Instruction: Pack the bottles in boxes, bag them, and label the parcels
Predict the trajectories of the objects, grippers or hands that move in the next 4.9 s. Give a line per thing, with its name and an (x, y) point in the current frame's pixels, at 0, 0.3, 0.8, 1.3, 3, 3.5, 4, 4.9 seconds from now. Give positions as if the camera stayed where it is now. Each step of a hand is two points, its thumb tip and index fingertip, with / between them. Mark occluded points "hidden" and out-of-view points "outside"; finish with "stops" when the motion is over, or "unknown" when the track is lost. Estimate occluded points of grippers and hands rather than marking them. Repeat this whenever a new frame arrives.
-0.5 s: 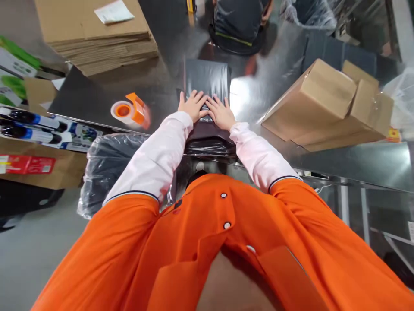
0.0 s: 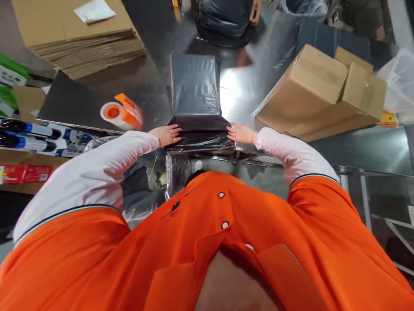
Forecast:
box in black plastic mailer bag: (197, 99) (197, 97) (195, 92) (195, 85) (194, 87) (198, 93) (196, 85) (198, 91)
left hand: (173, 140)/(181, 141) (166, 145)/(174, 139) (156, 119)/(153, 118) (229, 106)/(231, 106) (233, 106)/(232, 109) (128, 84)/(137, 89) unknown
right hand: (232, 135)/(227, 139) (235, 133)/(230, 136) (227, 116)/(229, 118) (229, 116)/(232, 118) (229, 113)/(234, 115) (236, 108)/(239, 115) (237, 111)/(240, 117) (238, 111)/(240, 115)

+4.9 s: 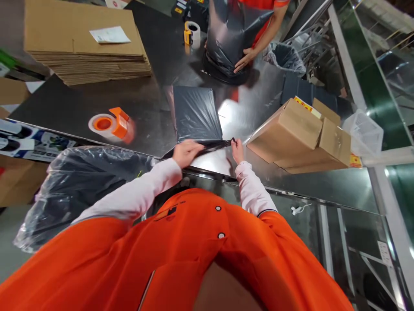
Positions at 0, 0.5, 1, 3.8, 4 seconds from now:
box in black plastic mailer bag: (197, 118) (197, 119) (198, 118) (181, 126) (181, 126)
orange tape dispenser: (111, 125) (111, 125) (111, 125) (153, 68) (173, 65)
right hand: (231, 139)/(233, 143) (232, 138)/(234, 142) (232, 135)/(234, 140) (192, 94)/(193, 94) (189, 80)/(193, 74)

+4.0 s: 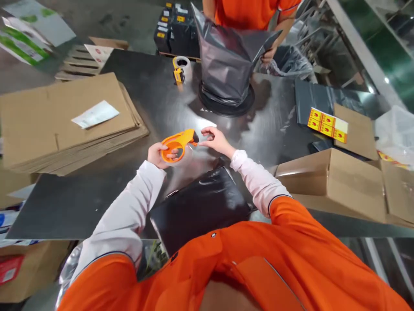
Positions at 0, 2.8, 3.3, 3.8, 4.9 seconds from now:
box in black plastic mailer bag: (199, 210) (188, 204) (174, 223) (180, 218) hidden
orange tape dispenser: (177, 146) hidden (127, 264) (175, 293) (68, 265)
right hand: (197, 144)/(199, 131) (206, 238)/(202, 219) (174, 258)/(152, 240) (164, 250)/(145, 233) unknown

